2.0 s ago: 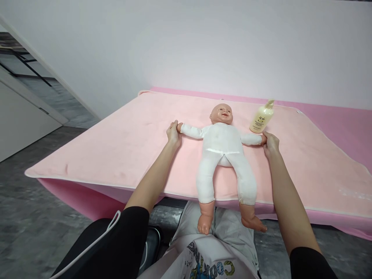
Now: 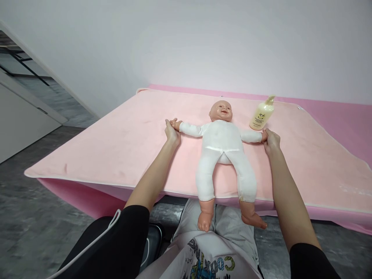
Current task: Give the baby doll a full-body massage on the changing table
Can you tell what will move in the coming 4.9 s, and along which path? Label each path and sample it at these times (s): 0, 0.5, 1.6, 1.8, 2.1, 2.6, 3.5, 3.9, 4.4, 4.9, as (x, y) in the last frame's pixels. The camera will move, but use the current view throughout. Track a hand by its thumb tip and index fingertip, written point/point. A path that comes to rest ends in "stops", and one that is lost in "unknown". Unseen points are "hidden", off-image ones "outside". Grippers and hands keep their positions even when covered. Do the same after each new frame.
left hand: (165, 118)/(176, 118) (166, 121)/(176, 118) (172, 117)/(177, 120) (169, 118)/(176, 119) (163, 121)/(175, 119) (179, 118)/(176, 122) (170, 117)/(175, 120) (167, 117)/(175, 120) (168, 123)/(167, 120) (192, 130)/(193, 130)
right hand: (264, 129)/(266, 131) (268, 129)/(266, 131) (274, 129)/(267, 130) (276, 130)/(268, 130) (270, 126)/(267, 129) (269, 127)/(266, 130) (269, 127)/(266, 130) (270, 129)/(267, 130) (274, 128)/(271, 131) (264, 131)/(265, 126)

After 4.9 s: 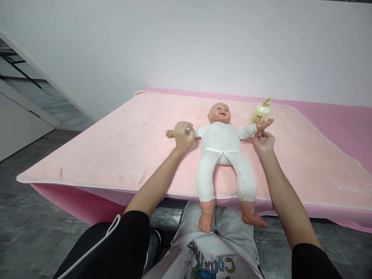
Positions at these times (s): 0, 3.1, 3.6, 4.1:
baby doll with white cloth body: (221, 144) (226, 144) (225, 148) (229, 146)
left hand: (192, 132)/(193, 132) (217, 143)/(221, 132) (217, 148)/(223, 133) (216, 146)/(221, 134)

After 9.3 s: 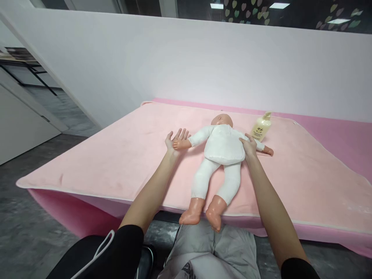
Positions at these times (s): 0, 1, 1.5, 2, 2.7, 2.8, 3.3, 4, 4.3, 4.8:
right hand: (239, 139)/(244, 134) (226, 141)/(233, 131) (227, 143)/(232, 132) (229, 142)/(235, 132) (238, 143)/(233, 144) (233, 146)/(229, 147) (223, 158)/(223, 157) (225, 152)/(226, 144) (225, 149)/(224, 148) (225, 147)/(224, 149)

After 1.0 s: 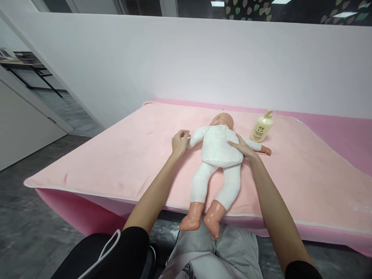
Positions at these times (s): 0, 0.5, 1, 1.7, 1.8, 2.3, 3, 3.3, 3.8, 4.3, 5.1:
left hand: (188, 134)/(190, 133) (195, 141)/(199, 131) (215, 156)/(218, 141) (216, 157)/(220, 151) (217, 159)/(221, 151) (215, 151)/(218, 150) (218, 151)/(219, 151) (215, 146)/(219, 144) (217, 144)/(217, 143) (215, 144)/(219, 144) (217, 138)/(219, 138)
right hand: (227, 141)/(234, 131) (228, 143)/(233, 131) (231, 141)/(236, 131) (239, 142)/(234, 143) (234, 145)/(230, 146) (224, 158)/(224, 157) (226, 151)/(228, 144) (226, 148)/(225, 148) (227, 147)/(225, 148) (229, 143)/(227, 142) (230, 141)/(228, 140)

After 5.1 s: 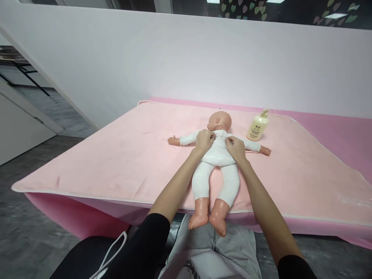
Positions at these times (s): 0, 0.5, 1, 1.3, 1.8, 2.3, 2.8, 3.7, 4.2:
left hand: (214, 137)/(216, 137) (207, 143)/(214, 140) (202, 140)/(208, 139) (202, 141)/(208, 140) (203, 141)/(208, 140) (203, 141)/(208, 140) (203, 141)/(208, 140) (203, 141)/(209, 140) (203, 142)/(206, 138)
right hand: (227, 140)/(224, 139) (226, 138)/(225, 138) (234, 139)/(232, 140) stops

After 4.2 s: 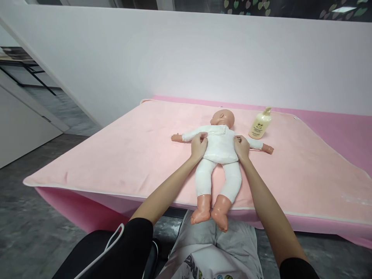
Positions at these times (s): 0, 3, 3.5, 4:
baby doll with white cloth body: (221, 148) hidden outside outside

